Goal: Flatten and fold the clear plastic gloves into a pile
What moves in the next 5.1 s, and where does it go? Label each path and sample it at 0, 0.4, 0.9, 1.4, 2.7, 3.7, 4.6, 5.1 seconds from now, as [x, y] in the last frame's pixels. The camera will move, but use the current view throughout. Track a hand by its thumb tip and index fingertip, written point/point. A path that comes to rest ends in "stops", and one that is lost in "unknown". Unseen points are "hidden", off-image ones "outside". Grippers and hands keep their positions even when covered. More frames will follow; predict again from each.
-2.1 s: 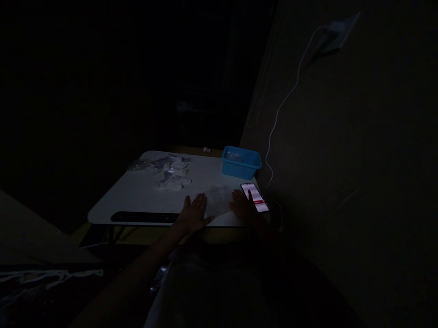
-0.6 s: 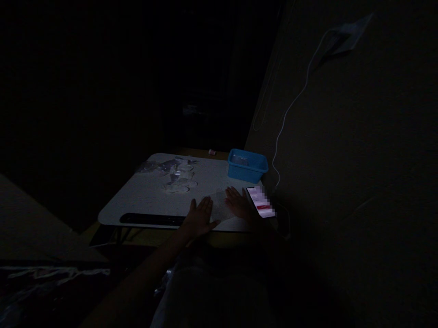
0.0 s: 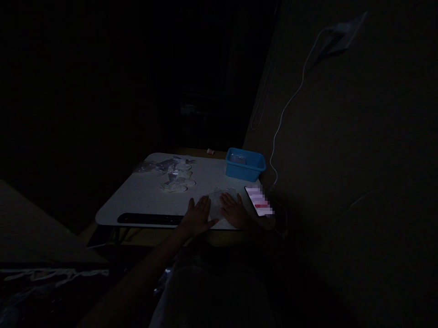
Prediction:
clear plastic glove: [216, 203] [216, 203] [220, 214] [219, 221] [216, 202] [214, 203] [218, 203] [219, 201]
left hand: [216, 218]/[211, 202] [217, 219]/[212, 202] [211, 221]/[209, 202] [209, 231]/[219, 223] unknown
right hand: [220, 210]/[218, 199] [236, 205]/[237, 195] [221, 232]/[221, 215] [222, 231]/[216, 221] [228, 195]/[226, 193] unknown

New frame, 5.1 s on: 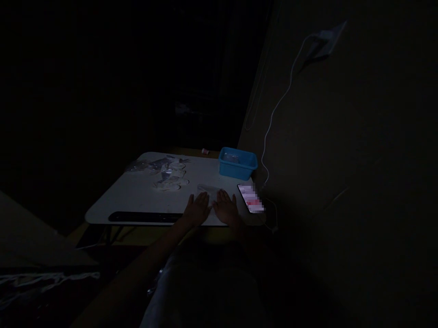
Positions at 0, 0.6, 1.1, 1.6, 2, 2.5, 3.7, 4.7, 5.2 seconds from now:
left hand: [210, 206]/[210, 196] [199, 207]/[199, 195] [199, 207]/[199, 195] [199, 207]/[198, 196] [199, 207]/[198, 195] [199, 207]/[198, 195] [204, 193]/[206, 193] stops
right hand: [213, 201]/[216, 192] [225, 194]/[222, 189] unknown

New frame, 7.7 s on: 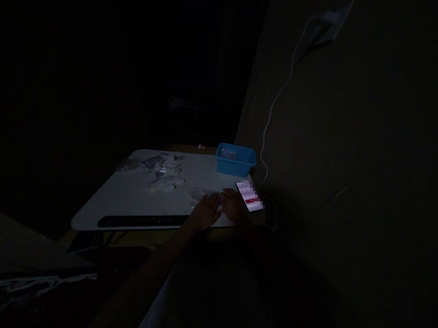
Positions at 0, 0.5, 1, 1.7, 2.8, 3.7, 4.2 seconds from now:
left hand: [222, 211]/[221, 198] [219, 212]/[221, 198] [206, 205]/[204, 196] [224, 199]/[221, 191] [198, 198]/[197, 188] [196, 197]/[191, 187] [219, 201]/[219, 193]
right hand: [224, 200]/[219, 194] [215, 201]/[213, 191] [211, 203]/[214, 193] [212, 207]/[212, 191] stops

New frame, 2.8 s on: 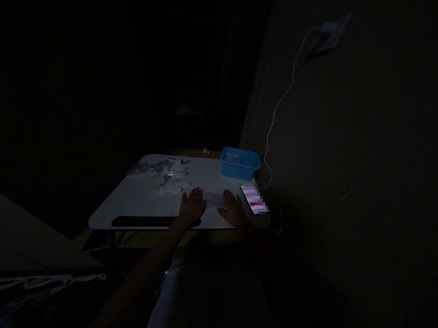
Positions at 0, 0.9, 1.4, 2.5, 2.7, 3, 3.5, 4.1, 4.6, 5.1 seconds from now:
left hand: [204, 200]/[202, 190] [202, 199]/[197, 190] [224, 204]/[224, 196] [202, 199]/[199, 190] stops
right hand: [216, 208]/[221, 193] [215, 209]/[221, 196] [218, 209]/[219, 196] [215, 209]/[221, 196] [215, 209]/[221, 197] [222, 203]/[221, 194] [220, 200]/[219, 196] [223, 196]/[223, 199] [225, 193]/[223, 199] [226, 192]/[223, 198]

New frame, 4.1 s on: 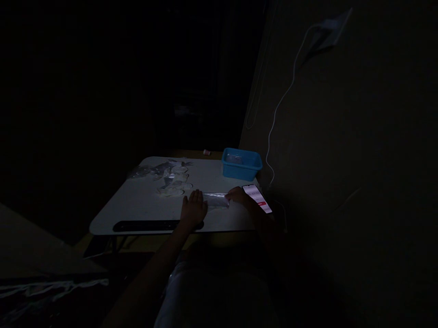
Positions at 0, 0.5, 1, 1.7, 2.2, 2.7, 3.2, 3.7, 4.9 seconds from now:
left hand: [205, 202]/[201, 192] [206, 202]/[202, 192] [205, 202]/[202, 192] [206, 202]/[203, 192] [197, 190]/[199, 188] [215, 198]/[212, 201] [211, 195]/[210, 199] [212, 198]/[212, 198] [209, 200]/[212, 199]
right hand: [226, 197]/[226, 201] [228, 195]/[226, 200] [229, 193]/[226, 199] [226, 199]/[229, 204] [226, 201]/[230, 204] [224, 192]/[221, 194] [220, 198]/[221, 200] stops

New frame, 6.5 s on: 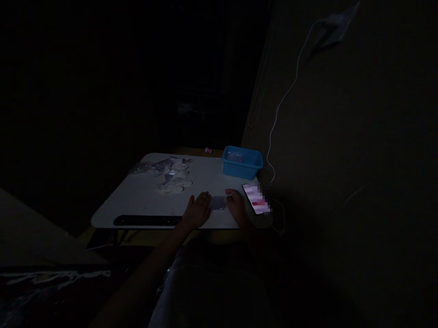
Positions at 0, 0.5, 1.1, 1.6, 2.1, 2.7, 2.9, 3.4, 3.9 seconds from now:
left hand: [209, 207]/[211, 196] [209, 210]/[212, 197] [210, 208]/[210, 196] [210, 207]/[210, 196] [210, 207]/[211, 196] [211, 209]/[211, 196] [211, 210]/[211, 196] [213, 209]/[211, 196] [203, 197]/[206, 191]
right hand: [230, 197]/[224, 191] [205, 206]/[207, 194] [213, 206]/[217, 196] [224, 204]/[228, 195] [231, 209]/[226, 204] [227, 212]/[221, 201] [224, 203]/[220, 194] unknown

